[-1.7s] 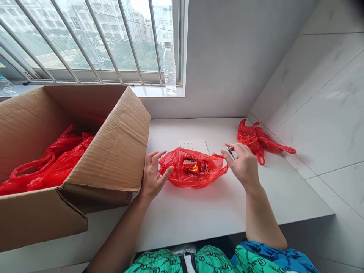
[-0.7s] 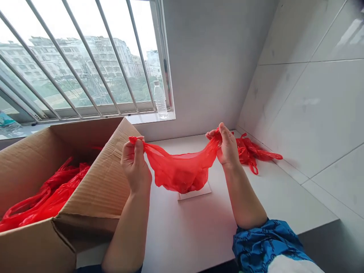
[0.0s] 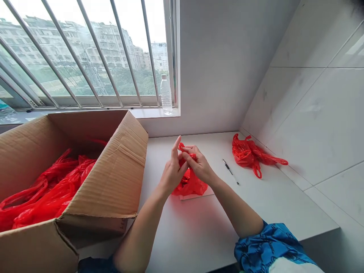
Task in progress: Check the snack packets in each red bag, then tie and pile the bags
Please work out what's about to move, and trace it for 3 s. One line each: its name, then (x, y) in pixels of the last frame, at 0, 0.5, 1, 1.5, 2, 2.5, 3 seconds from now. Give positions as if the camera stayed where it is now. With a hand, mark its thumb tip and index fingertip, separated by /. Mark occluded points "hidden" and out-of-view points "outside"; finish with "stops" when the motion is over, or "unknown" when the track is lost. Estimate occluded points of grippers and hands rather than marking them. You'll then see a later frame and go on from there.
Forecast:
left hand: (191, 160)/(180, 139) (184, 156)/(189, 151) (189, 159)/(191, 153) (165, 158)/(162, 154) (186, 179)/(189, 164) (183, 184)/(186, 168) (183, 185)/(186, 170)
right hand: (186, 155)/(180, 149) (192, 152)/(193, 165) (190, 162)/(195, 162) (217, 193)/(218, 192) (194, 187)/(188, 164) (189, 190)/(187, 169) (190, 190)/(186, 170)

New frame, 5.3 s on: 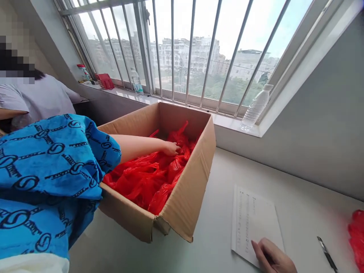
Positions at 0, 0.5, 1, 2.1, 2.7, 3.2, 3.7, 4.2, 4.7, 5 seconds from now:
red plastic bag of snacks: (358, 237) (358, 237) (361, 231) (223, 226) (238, 215) (233, 203) (240, 211) (240, 209) (246, 215) (240, 214)

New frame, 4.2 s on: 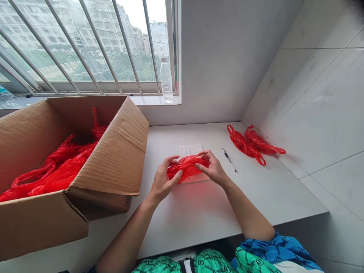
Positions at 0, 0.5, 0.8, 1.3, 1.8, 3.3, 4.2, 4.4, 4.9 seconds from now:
dark red snack packet: hidden hidden hidden (194, 167) (194, 167) (196, 151) (184, 170) (186, 173) (190, 171)
left hand: (180, 170)/(180, 161) (170, 163)/(168, 161) (169, 171)/(174, 169) (155, 168)/(159, 163) (183, 172)/(181, 170) (178, 166)/(179, 164) (174, 166)/(174, 172) (173, 170)/(174, 165) (173, 163)/(172, 160)
right hand: (197, 165)/(198, 157) (215, 160)/(216, 159) (188, 177)/(190, 182) (199, 181)/(197, 162) (203, 169)/(202, 164) (199, 153)/(196, 154) (192, 169)/(185, 169) (194, 170)/(190, 173) (204, 165)/(202, 164)

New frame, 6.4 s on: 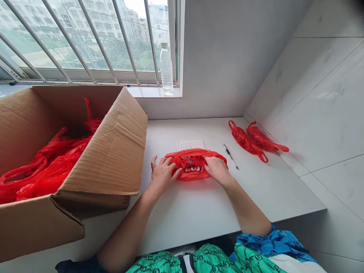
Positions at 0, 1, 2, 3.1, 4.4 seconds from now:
small red and gold snack packet: hidden hidden (184, 159) (196, 159) (189, 165)
left hand: (180, 168)/(176, 172) (181, 168)/(179, 170) (180, 163)/(180, 158) (179, 166)/(181, 161) (183, 166)/(183, 172)
right hand: (208, 164)/(206, 165) (196, 158)/(189, 152) (190, 157)/(188, 164) (198, 154)/(202, 165) (192, 160)/(193, 168)

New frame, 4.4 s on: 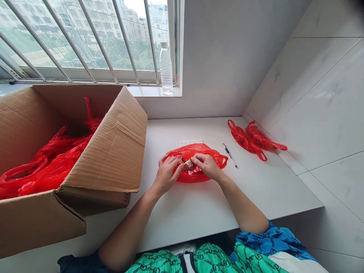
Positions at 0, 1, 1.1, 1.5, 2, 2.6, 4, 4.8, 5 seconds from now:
left hand: (182, 165)/(183, 170) (180, 164)/(181, 170) (181, 164)/(181, 171) (174, 160)/(177, 166) (170, 164)/(172, 160) (175, 157)/(175, 156) (189, 140)/(191, 141) (189, 143)/(193, 139) (177, 138)/(175, 136)
right hand: (191, 158)/(193, 167) (193, 156)/(193, 168) (192, 157)/(192, 168) (195, 155)/(198, 166) (232, 155)/(229, 155) (234, 147)/(235, 150) (199, 132)/(188, 139) (209, 160)/(205, 157) (219, 175)/(216, 175)

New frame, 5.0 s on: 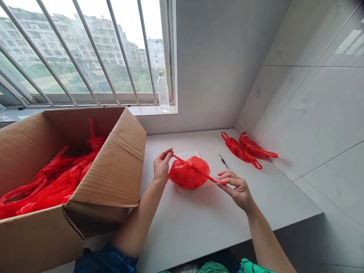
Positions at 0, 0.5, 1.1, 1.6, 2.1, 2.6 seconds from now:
left hand: (175, 151)/(173, 149) (187, 170)/(184, 166) (188, 169)/(184, 159) (187, 171)/(182, 162) (187, 171)/(183, 163) (186, 171)/(185, 163)
right hand: (216, 185)/(213, 185) (204, 182)/(201, 159) (189, 172)/(189, 159) (189, 174)/(188, 163) stops

